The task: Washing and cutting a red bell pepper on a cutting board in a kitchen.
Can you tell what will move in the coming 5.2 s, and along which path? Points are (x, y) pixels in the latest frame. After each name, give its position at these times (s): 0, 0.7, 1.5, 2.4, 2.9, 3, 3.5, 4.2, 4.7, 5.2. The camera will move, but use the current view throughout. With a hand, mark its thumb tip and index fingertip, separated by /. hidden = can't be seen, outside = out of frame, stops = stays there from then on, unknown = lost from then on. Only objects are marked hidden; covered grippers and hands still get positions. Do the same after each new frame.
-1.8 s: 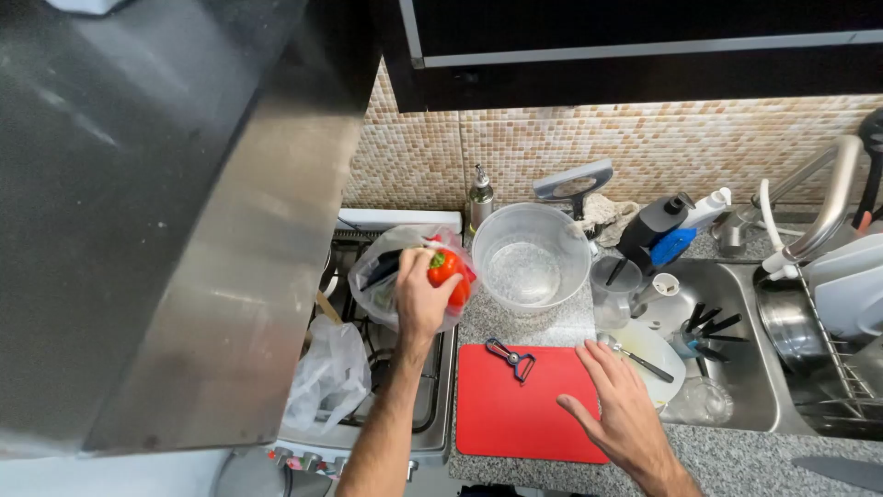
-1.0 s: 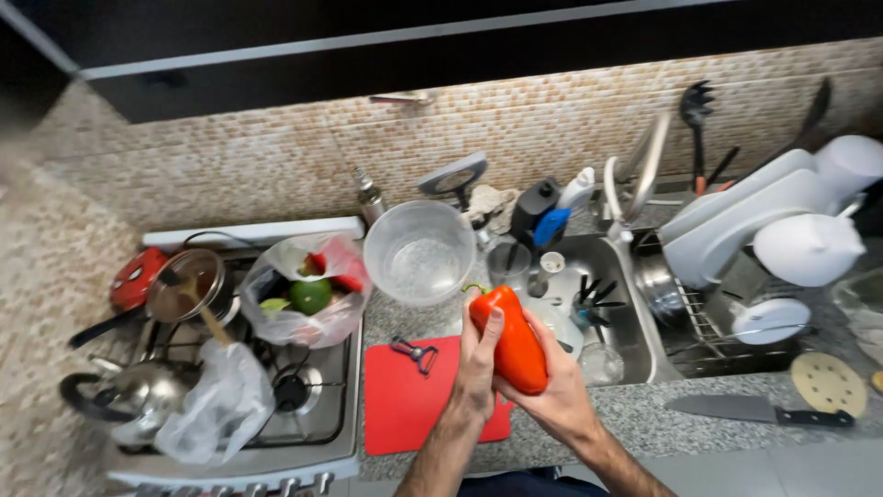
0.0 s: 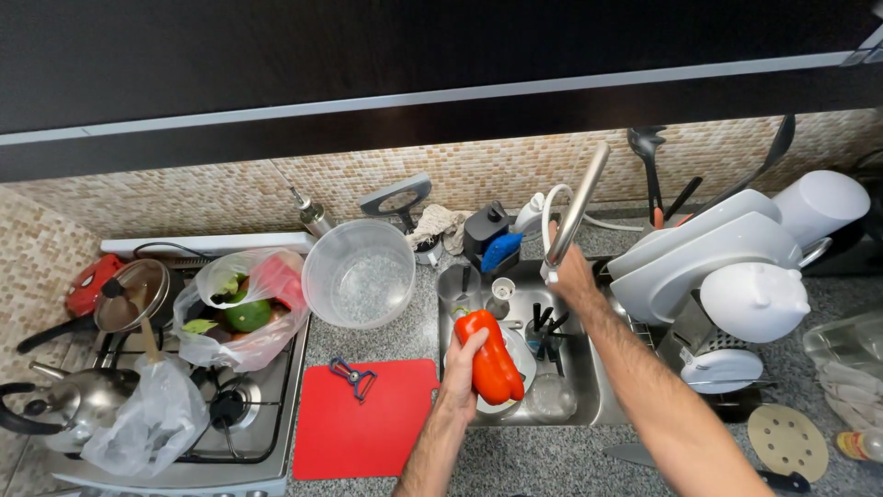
large orange-red bell pepper: (490, 358) (482, 347) (529, 294) (543, 297) (530, 310) (528, 302) (535, 290) (529, 301) (531, 293) (531, 291)
left hand: (485, 335)/(477, 315) (469, 316)/(468, 308) (523, 260)/(512, 263) (530, 254)/(527, 258) (512, 261)/(517, 270) (495, 262)/(500, 266) (524, 256)/(511, 261) (512, 279)/(500, 287) (510, 270)/(500, 282) (508, 269)/(501, 275)
right hand: (552, 255)/(552, 221) (580, 248)/(589, 236) (525, 279)/(530, 298) (543, 281)/(534, 292) (526, 282)/(538, 300) (529, 288)/(542, 296) (544, 280)/(543, 281) (535, 297)/(545, 292) (537, 297)/(550, 289) (547, 292)/(545, 287)

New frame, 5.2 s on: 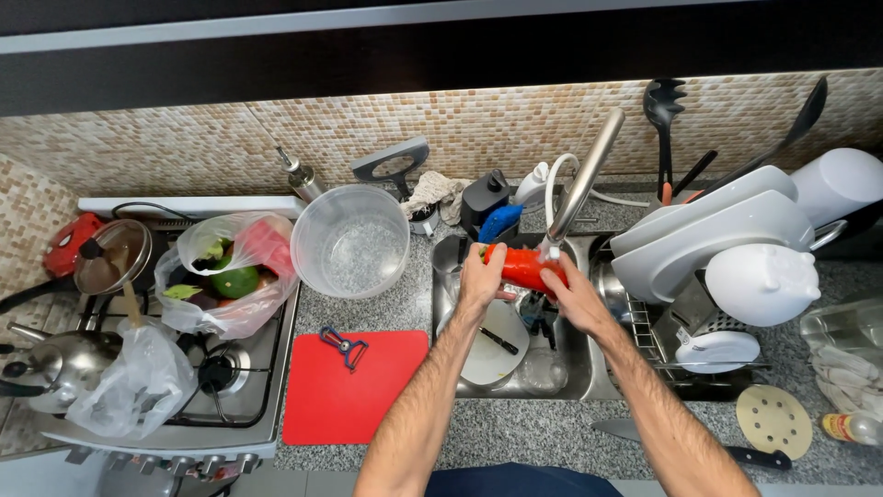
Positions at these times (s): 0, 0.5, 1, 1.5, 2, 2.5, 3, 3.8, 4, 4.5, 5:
large orange-red bell pepper: (526, 268) (523, 264) (525, 261) (521, 260) (522, 261) (509, 260) (494, 309) (434, 322) (402, 318) stops
plastic bag of vegetables: (228, 276) (228, 276) (228, 276) (228, 276) (228, 276) (228, 276) (228, 276) (228, 276) (228, 276) (210, 279) (220, 272)
left hand: (503, 245)/(495, 250) (505, 243)/(500, 243) (517, 242)/(506, 235) (513, 244)/(504, 232) (511, 242)/(503, 231) (497, 244)/(486, 230) (501, 321)/(495, 290) (422, 339)/(403, 304) (372, 343)/(352, 321) (223, 281)/(221, 274) (254, 242)/(258, 244)
right hand: (542, 270)/(541, 264) (548, 261)/(544, 249) (540, 272)/(543, 247) (548, 258)/(540, 238) (552, 253)/(545, 236) (570, 254)/(560, 236) (574, 230)/(568, 217) (443, 356)/(438, 308) (410, 348)/(402, 302) (387, 327)/(396, 301) (384, 331)/(390, 306)

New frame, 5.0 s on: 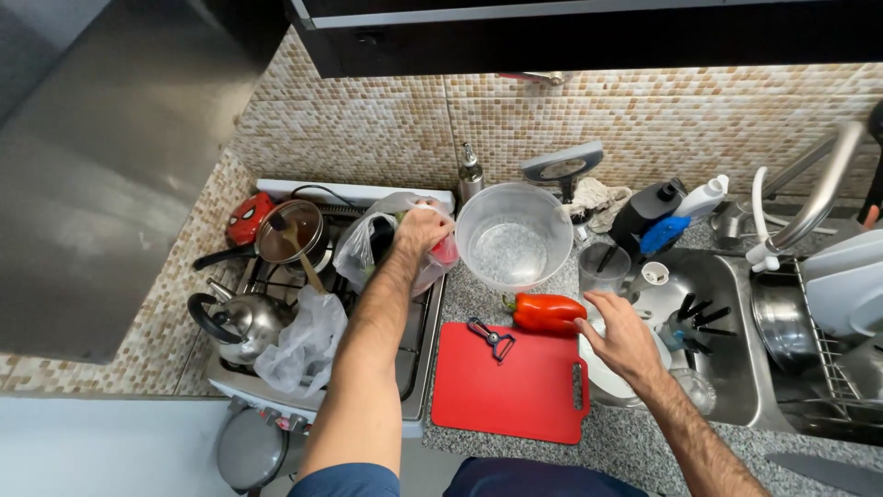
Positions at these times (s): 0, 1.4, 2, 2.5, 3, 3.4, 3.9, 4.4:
smaller dark red bell pepper: hidden (454, 211) (708, 304) (751, 292) (749, 275) (773, 282) (780, 272) (776, 265)
left hand: (439, 220)/(441, 223) (435, 230)/(444, 200) (714, 328)/(688, 276) (769, 305)/(736, 258) (764, 256)/(718, 253) (791, 249)/(761, 249) (772, 235)/(760, 228) (781, 221)/(757, 243)
right hand: (580, 320)/(585, 297) (644, 345)/(646, 322) (760, 267)/(800, 225) (773, 264)/(783, 245) (779, 247)/(772, 245) (775, 252)/(753, 276) (794, 255)/(773, 271) (779, 255)/(778, 265)

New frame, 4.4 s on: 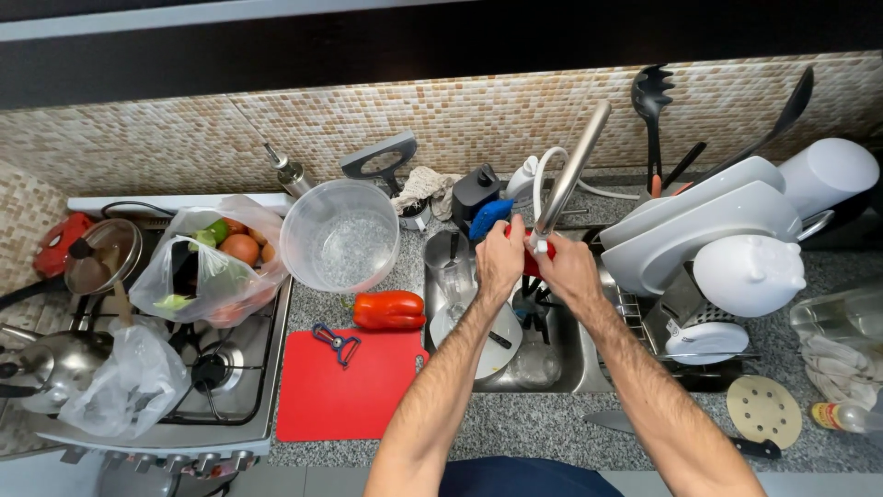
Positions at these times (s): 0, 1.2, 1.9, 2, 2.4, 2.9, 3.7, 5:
smaller dark red bell pepper: (533, 254) (505, 310) (385, 372) (371, 380) (340, 393) (345, 388) (331, 387) (331, 395)
large black-handled kitchen knife: (615, 421) (615, 421) (615, 421) (615, 421) (615, 421) (615, 421) (591, 426) (331, 397)
dark blue vegetable peeler: (337, 342) (337, 342) (337, 342) (337, 342) (323, 355) (265, 334) stops
left hand: (520, 215)/(518, 235) (522, 347)/(497, 300) (387, 399)/(372, 359) (372, 407)/(358, 368) (311, 355)/(311, 341) (333, 382)/(328, 368) (334, 406)/(316, 372) (350, 416)/(325, 379)
right hand: (535, 244)/(540, 252) (497, 343)/(508, 289) (476, 385)/(466, 326) (460, 374)/(458, 337) (401, 372)/(397, 355) (493, 398)/(487, 349) (625, 452)/(617, 421) (369, 415)/(381, 408)

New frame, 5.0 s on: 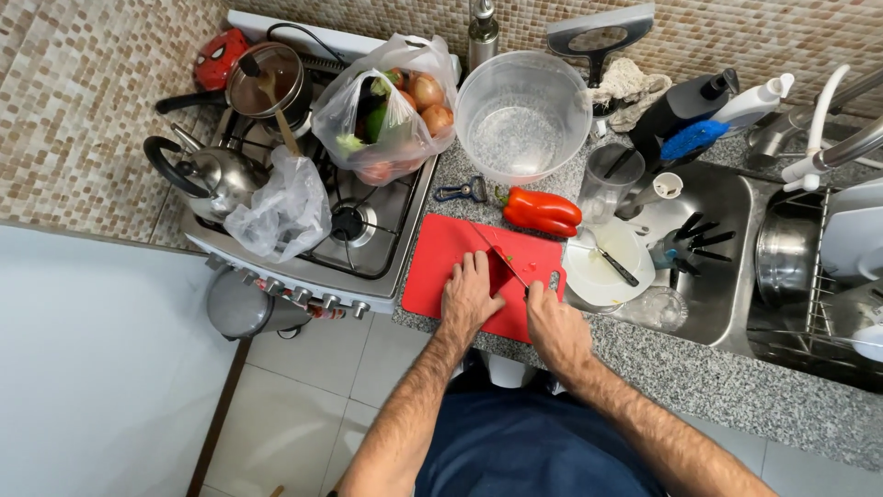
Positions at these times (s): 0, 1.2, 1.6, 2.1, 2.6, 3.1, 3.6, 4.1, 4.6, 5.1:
large orange-red bell pepper: (541, 213) (541, 213) (541, 213) (538, 210) (518, 221) (516, 281) (513, 281) (515, 279) (517, 277) (508, 275)
smaller dark red bell pepper: (490, 271) (436, 272) stops
large black-handled kitchen knife: (513, 272) (577, 280) (629, 299) (657, 297) (642, 291) (579, 292) (556, 300) (549, 286) (535, 281) (544, 292)
cut-off pepper top: hidden (527, 267) (503, 225) (467, 219) stops
left hand: (496, 296)/(479, 255) (514, 283)/(509, 240) (509, 248)/(486, 209) (557, 247)/(576, 242) (555, 261)/(561, 231) (515, 308)/(513, 268) (516, 306)/(507, 269) (516, 303)/(507, 264) (518, 303)/(508, 262) (514, 303)/(497, 263)
right hand: (529, 300)/(542, 298) (592, 322)/(601, 309) (639, 338)/(654, 327) (666, 345)/(682, 336) (653, 338)/(664, 327) (606, 334)/(610, 325) (580, 339)/(588, 325) (572, 320)/(581, 326) (551, 311)/(563, 311) (569, 326)/(580, 323)

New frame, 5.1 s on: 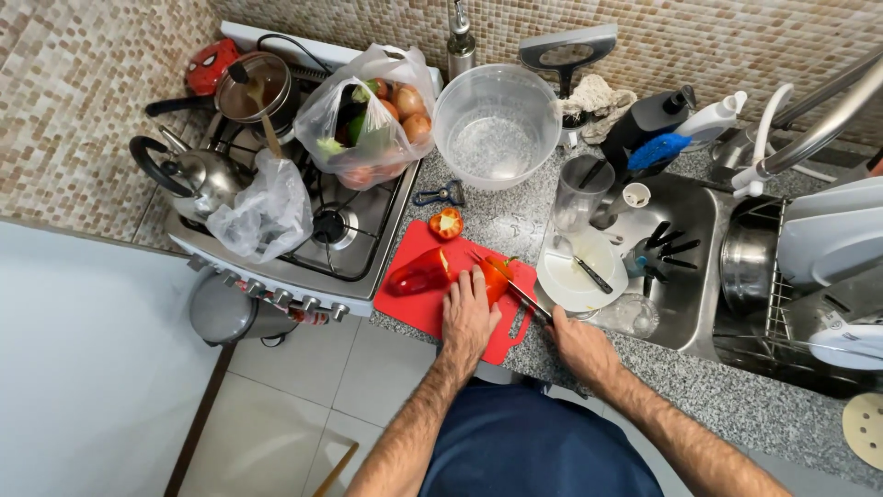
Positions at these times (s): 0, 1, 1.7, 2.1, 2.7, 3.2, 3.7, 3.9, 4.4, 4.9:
large orange-red bell pepper: (490, 280) (467, 302) (463, 310) (481, 303) (486, 297) stops
large black-handled kitchen knife: (524, 297) (510, 266) (540, 278) (613, 314) (605, 338) (574, 316) (525, 319) (522, 319) (517, 316) (507, 311)
cut-off pepper top: hidden (499, 264) (479, 225) stops
left hand: (494, 306)/(477, 267) (473, 323)/(464, 280) (467, 328)/(458, 286) (478, 318)/(477, 280) (484, 307)/(478, 271) (493, 314)/(504, 304) (499, 326)/(470, 291) (498, 323)/(449, 274) (507, 325)/(452, 271) (508, 323)/(451, 271)
right hand: (547, 329)/(558, 326) (539, 300)/(551, 292) (566, 312)/(577, 304) (651, 353)/(658, 342) (647, 372)/(659, 379) (614, 360)/(617, 362) (558, 356)/(565, 358) (552, 354)/(563, 357) (543, 353)/(561, 355) (520, 337)/(546, 339)

